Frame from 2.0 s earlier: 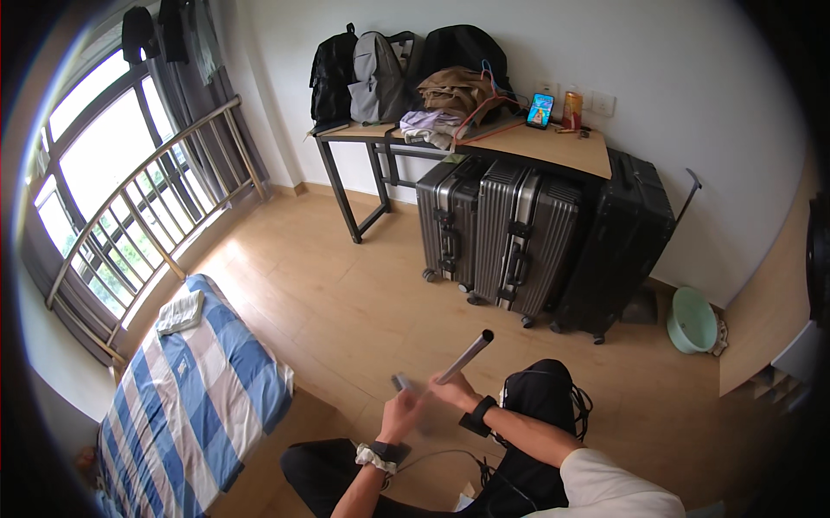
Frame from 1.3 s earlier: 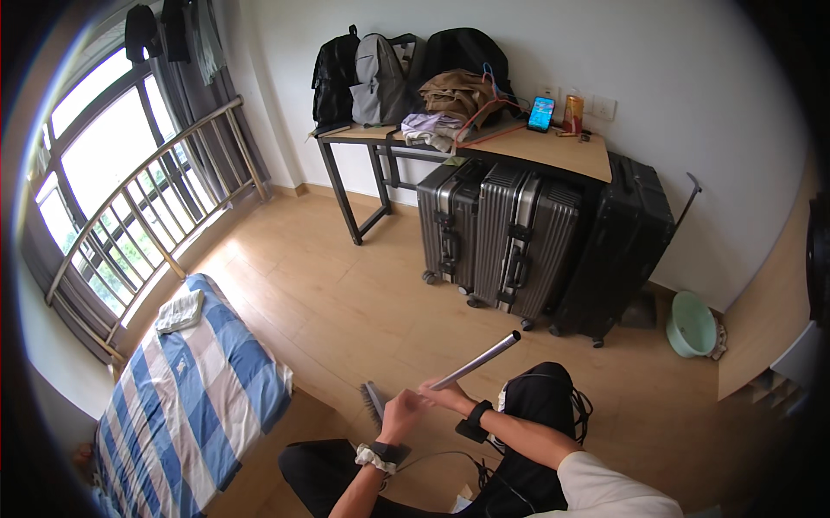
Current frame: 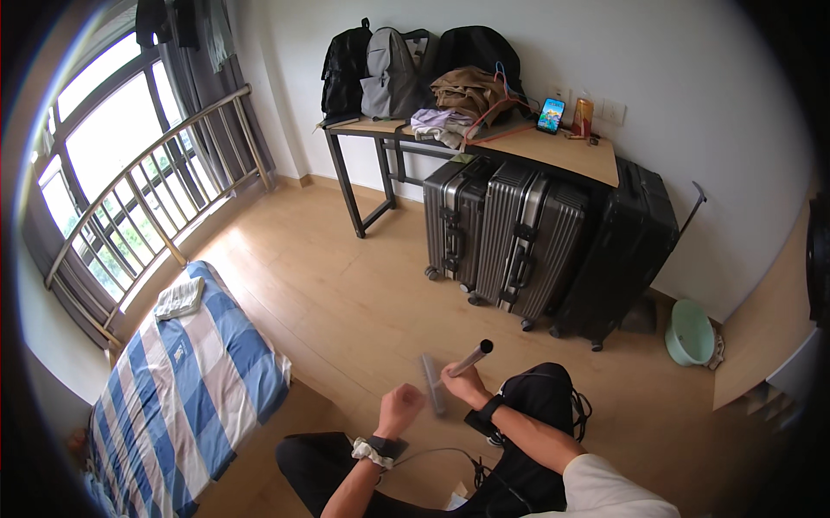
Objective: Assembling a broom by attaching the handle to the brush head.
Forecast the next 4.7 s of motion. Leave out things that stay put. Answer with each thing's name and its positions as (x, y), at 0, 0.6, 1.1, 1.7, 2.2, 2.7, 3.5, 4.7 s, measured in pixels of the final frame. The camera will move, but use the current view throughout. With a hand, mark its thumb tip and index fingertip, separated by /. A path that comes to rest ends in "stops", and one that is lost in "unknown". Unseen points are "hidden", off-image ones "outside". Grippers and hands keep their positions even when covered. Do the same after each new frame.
right hand: (442, 372)/(443, 375) (432, 380)/(431, 384) (425, 376)/(424, 381) (432, 376)/(433, 379) (433, 378)/(434, 383) (428, 374)/(430, 379) (442, 369)/(444, 374) (441, 379)/(441, 382)

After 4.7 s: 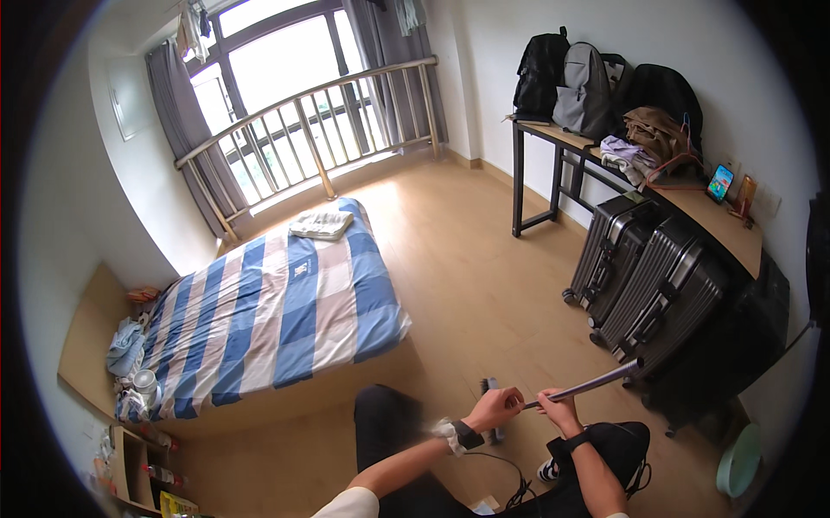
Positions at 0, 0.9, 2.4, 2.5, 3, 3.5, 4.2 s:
right hand: (539, 395)/(537, 398) (540, 389)/(539, 392) (553, 388)/(553, 393) (546, 388)/(545, 391) (543, 389)/(541, 394) (548, 384)/(545, 388) (553, 384)/(552, 390)

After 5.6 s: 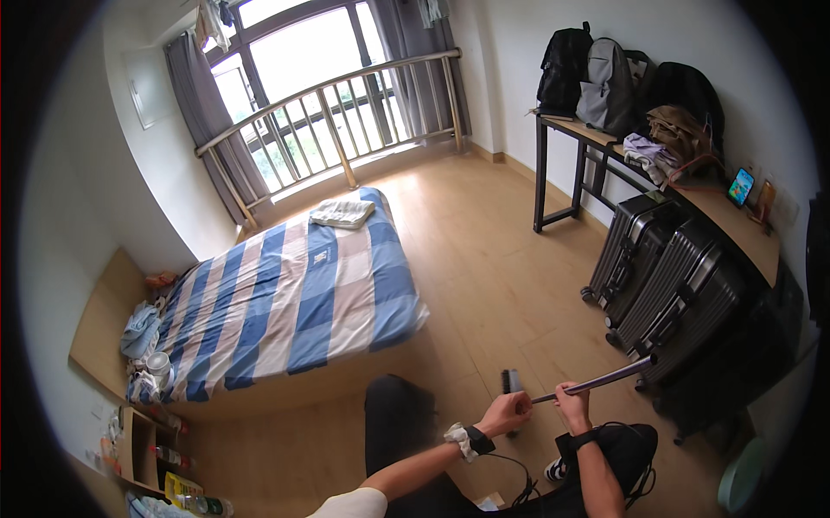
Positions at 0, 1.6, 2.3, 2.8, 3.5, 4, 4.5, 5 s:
left hand: (529, 413)/(526, 407) (534, 413)/(530, 410) (529, 410)/(529, 406) (532, 407)/(529, 402) (536, 402)/(526, 403) (536, 398)/(527, 402) (533, 403)/(526, 401) (523, 406)/(522, 400)

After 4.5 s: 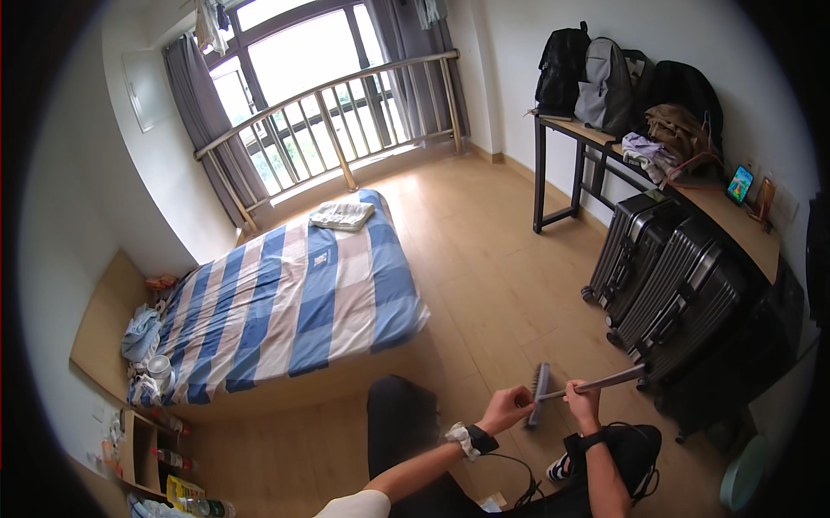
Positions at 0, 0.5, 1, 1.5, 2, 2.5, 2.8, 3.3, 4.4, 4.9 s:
gray broom with metal handle: (578, 390) (577, 389) (569, 392) (580, 390) (571, 393) (578, 390) (558, 397) (574, 392) (558, 400) (570, 391)
right hand: (570, 384)/(567, 388) (569, 385)/(566, 390) (559, 387)/(556, 390) (573, 385)/(571, 388) (561, 387)/(559, 390) (568, 382)/(565, 384) (548, 392)/(546, 395) (565, 386)/(562, 391) (548, 394)/(545, 400) (560, 388)/(558, 392)

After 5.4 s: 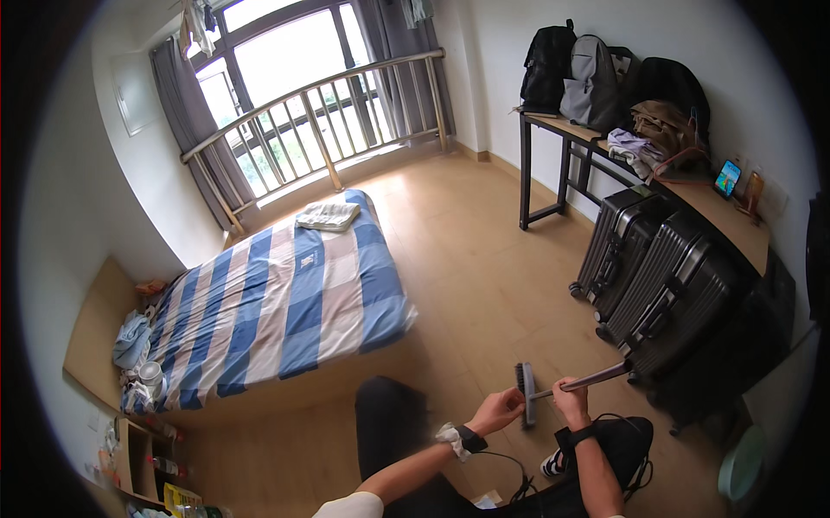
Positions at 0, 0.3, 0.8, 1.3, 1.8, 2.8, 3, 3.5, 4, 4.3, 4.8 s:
gray broom with metal handle: (567, 387) (563, 386) (568, 388) (551, 389) (565, 387) (563, 382) (570, 384) (561, 385) (561, 384) (563, 384) (548, 389)
left hand: (523, 407)/(521, 401) (528, 409)/(525, 405) (525, 408)/(518, 405) (528, 408)/(520, 404) (529, 402)/(519, 405) (520, 381)/(535, 355) outside/(537, 389) outside outside outside (540, 381)/(540, 381)
right hand: (555, 384)/(554, 387) (552, 381)/(550, 386) (557, 385)/(555, 389) (542, 382)/(540, 385) (554, 384)/(555, 388) (553, 381)/(552, 383) (550, 384)/(549, 386) (550, 384)/(550, 386) (550, 384)/(550, 385) (550, 385)/(550, 386) (538, 390)/(541, 392)

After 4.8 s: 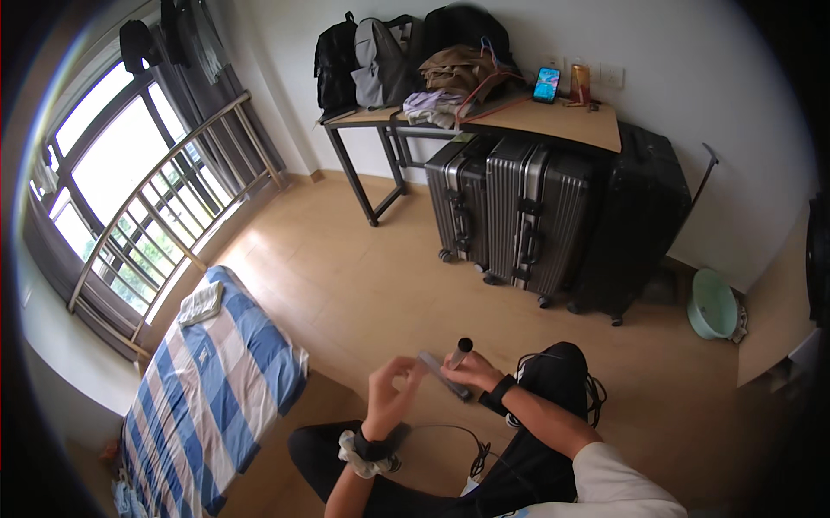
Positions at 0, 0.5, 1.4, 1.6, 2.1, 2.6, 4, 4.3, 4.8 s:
left hand: (417, 369)/(420, 368) (441, 396)/(432, 378) (464, 401)/(440, 367) stops
right hand: (445, 367)/(452, 367) (437, 357)/(443, 362) (449, 364)/(450, 367) (449, 368)/(449, 371) (455, 355)/(454, 356) (457, 352)/(458, 357) (448, 362)/(449, 365) (458, 357)/(459, 360) (446, 360)/(447, 362)

